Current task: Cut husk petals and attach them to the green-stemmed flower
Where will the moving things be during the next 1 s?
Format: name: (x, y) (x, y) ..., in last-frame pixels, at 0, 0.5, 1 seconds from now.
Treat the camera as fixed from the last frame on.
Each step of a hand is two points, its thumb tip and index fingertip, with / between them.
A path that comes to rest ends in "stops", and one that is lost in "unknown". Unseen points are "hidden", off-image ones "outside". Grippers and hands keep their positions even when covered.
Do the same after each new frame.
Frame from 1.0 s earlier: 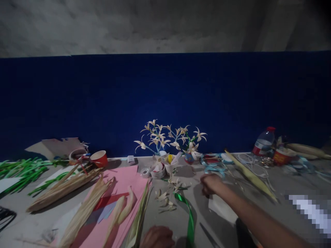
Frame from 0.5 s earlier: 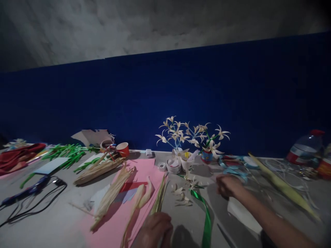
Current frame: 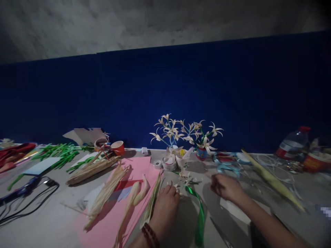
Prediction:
thin green flower stem with husk tip: hidden (193, 218) (199, 234)
left hand: (175, 198)/(179, 201) (188, 221)/(188, 226) (197, 236)/(196, 237)

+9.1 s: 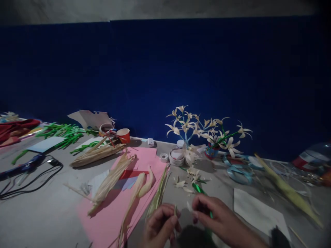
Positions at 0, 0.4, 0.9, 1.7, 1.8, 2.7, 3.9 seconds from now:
thin green flower stem with husk tip: (175, 214) (201, 231) (218, 246) (223, 247) (223, 247) outside outside
pale corn husk petal: (190, 207) (212, 240) outside outside (241, 247) outside (234, 243)
left hand: (180, 215)/(179, 223) (205, 235)/(200, 242) outside outside outside outside outside
right hand: (195, 212)/(194, 216) (217, 239)/(214, 238) outside (229, 238)/(233, 246) (227, 237)/(231, 246) (228, 239)/(231, 247) (226, 239)/(226, 239)

